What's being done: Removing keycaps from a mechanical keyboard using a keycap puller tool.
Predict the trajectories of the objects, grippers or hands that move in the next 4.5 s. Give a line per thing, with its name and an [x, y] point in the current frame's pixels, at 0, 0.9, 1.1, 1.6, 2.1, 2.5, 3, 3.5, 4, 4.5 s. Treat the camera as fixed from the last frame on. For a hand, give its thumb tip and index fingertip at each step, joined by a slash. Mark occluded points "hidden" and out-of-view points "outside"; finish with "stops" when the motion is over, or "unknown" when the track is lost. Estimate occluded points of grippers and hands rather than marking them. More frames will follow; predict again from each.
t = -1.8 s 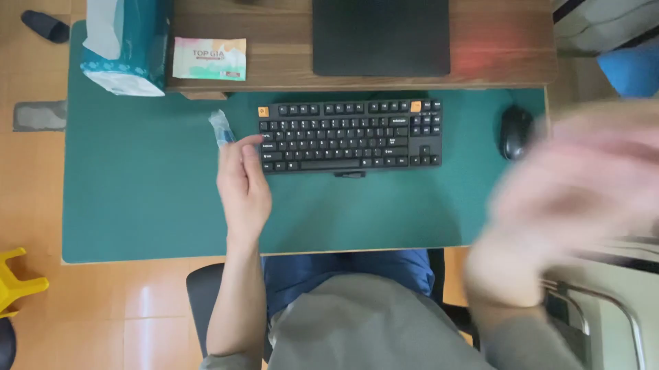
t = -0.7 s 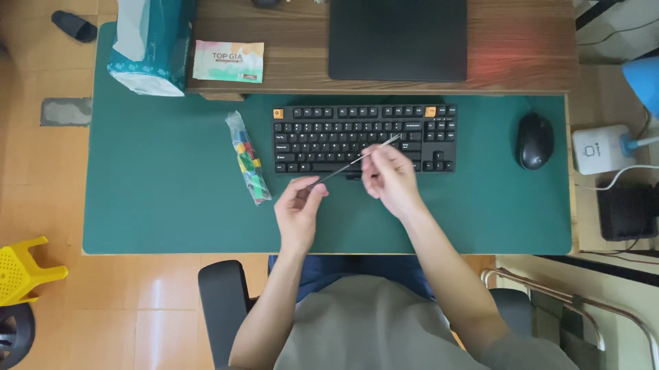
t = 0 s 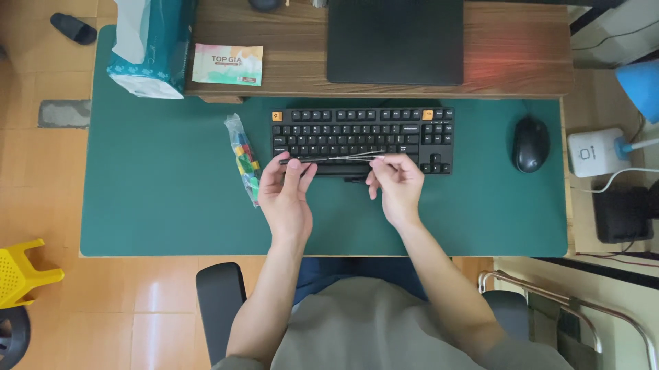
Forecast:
black-handled wire keycap puller: [327, 159] [307, 157] [296, 160] [237, 168] [253, 166] [260, 158] [253, 150] [255, 147] [253, 145] [262, 150]
left hand: [294, 162]/[288, 155] [303, 160]/[302, 149] [291, 163]/[292, 153] [229, 172]/[230, 159] [244, 169]/[248, 149] [252, 164]/[255, 138] [247, 156]/[247, 128] [252, 153]/[252, 127] [250, 152]/[248, 125] [260, 158]/[262, 134]
right hand: [376, 163]/[377, 163] [346, 168]/[344, 178] [348, 169]/[338, 169] [367, 190]/[360, 191] [379, 185]/[373, 185] [368, 184]/[364, 184] stops

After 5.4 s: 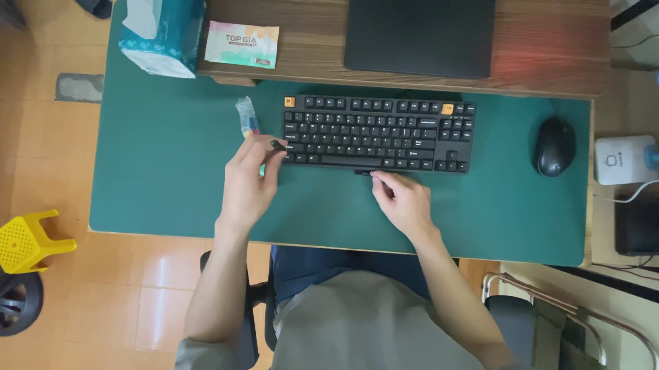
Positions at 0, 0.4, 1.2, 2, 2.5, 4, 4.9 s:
black-handled wire keycap puller: [280, 147] [269, 148] [267, 155] [303, 158] [286, 167] [260, 179] [281, 125]
black keycap: [288, 157] [288, 157] [287, 160] [354, 176] hidden hidden [348, 187]
left hand: [282, 151]/[281, 150] [271, 151]/[273, 149] [272, 151]/[280, 152] [306, 157]/[302, 154] [288, 165]/[283, 163] [259, 176]/[252, 174] [283, 133]/[287, 133]
right hand: [376, 178]/[373, 178] [342, 178]/[341, 173] [307, 166]/[310, 161] [348, 182]/[350, 167] [318, 257]/[317, 227] [341, 239]/[334, 240] [355, 196]/[360, 185]

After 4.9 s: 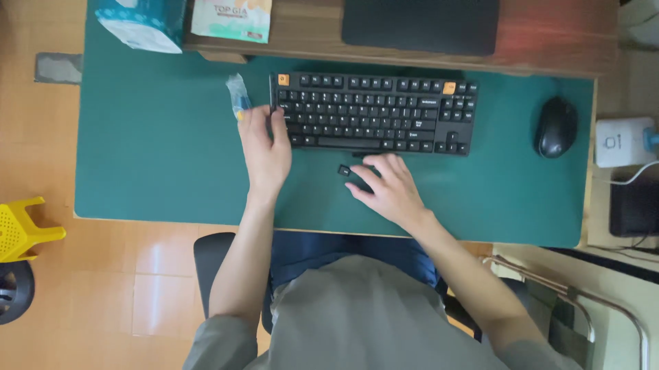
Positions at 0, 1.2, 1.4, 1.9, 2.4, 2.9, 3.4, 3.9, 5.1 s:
black-handled wire keycap puller: [273, 105] [247, 139] [256, 136] [265, 132] [268, 133] [266, 133] [267, 132] [275, 138] [291, 147]
left hand: [276, 114]/[279, 114] [246, 142]/[250, 128] [255, 140]/[259, 122] [268, 135]/[271, 127] [271, 134]/[276, 131] [266, 136]/[271, 126] [269, 136]/[275, 125] [276, 141]/[282, 134] [296, 144]/[291, 144]
right hand: [351, 180]/[356, 168] [319, 178]/[322, 161] [314, 175]/[318, 156] [316, 174]/[320, 157] [316, 175]/[320, 158] [317, 178]/[318, 161] [317, 178]/[320, 163] [317, 178]/[321, 164] [317, 178]/[317, 157]

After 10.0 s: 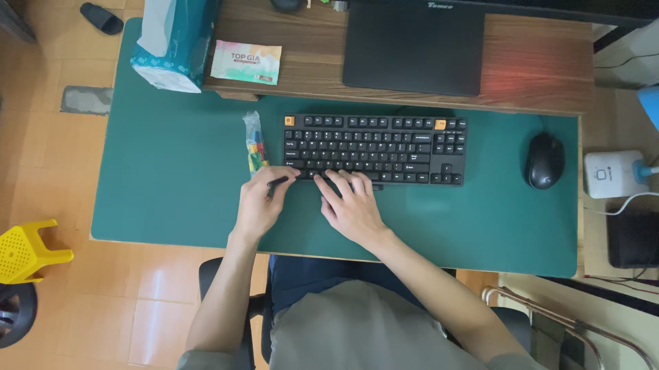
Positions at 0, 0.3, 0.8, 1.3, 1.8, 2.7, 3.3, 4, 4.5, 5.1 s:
black-handled wire keycap puller: [282, 180] [291, 181] [290, 180] [281, 180] [286, 184] [281, 180] [325, 226] [320, 231] [326, 228] [305, 227]
black keycap: [301, 175] hidden hidden hidden hidden [329, 191] [330, 186] [328, 186] [328, 195] [333, 200]
left hand: [292, 176]/[295, 176] [296, 177]/[300, 176] [291, 175]/[301, 178] [288, 175]/[294, 180] [285, 174]/[299, 180] [298, 186]/[295, 187] [327, 212]/[334, 209] [322, 214]/[327, 213] [323, 217]/[331, 212] [323, 208]/[323, 208]
right hand: [323, 195]/[313, 178] [324, 195]/[314, 178] [323, 195]/[313, 177] [323, 195]/[308, 176] [323, 194]/[309, 177] [322, 198]/[326, 181] [331, 192]/[333, 175] [329, 195]/[329, 184] [329, 200]/[330, 200] [336, 197]/[336, 200]

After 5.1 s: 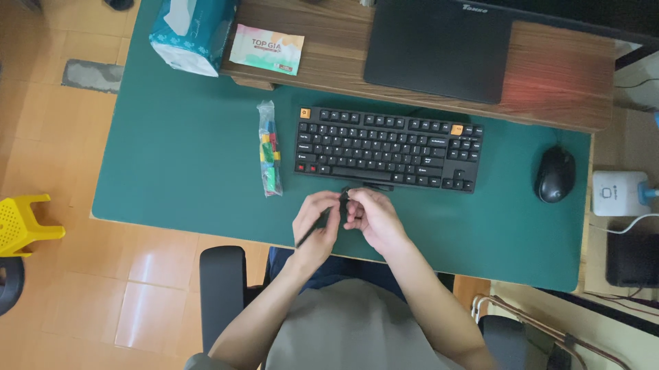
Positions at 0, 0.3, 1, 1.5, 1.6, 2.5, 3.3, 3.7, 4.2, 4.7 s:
black-handled wire keycap puller: [318, 221] [299, 217] [272, 214] [273, 188] [278, 182] [293, 151] [292, 146] [308, 153] [316, 162] [317, 173]
black keycap: [344, 196] [345, 198] [340, 200] [329, 203] stops
left hand: [337, 204]/[338, 203] [319, 200]/[321, 201] [290, 195]/[289, 197] [293, 179]/[285, 174] [297, 176]/[291, 169] [303, 160]/[302, 150] [303, 160]/[302, 152] [312, 163]/[315, 161] [318, 167]/[324, 166] [318, 174]/[327, 170]
right hand: [348, 194]/[347, 197] [342, 205]/[343, 204] [344, 207]/[346, 194] [333, 204]/[339, 190] [344, 198]/[347, 188] [353, 196]/[351, 193] [351, 196]/[350, 195] [351, 197]/[349, 196] [352, 191]/[351, 188] [343, 177]/[343, 179]

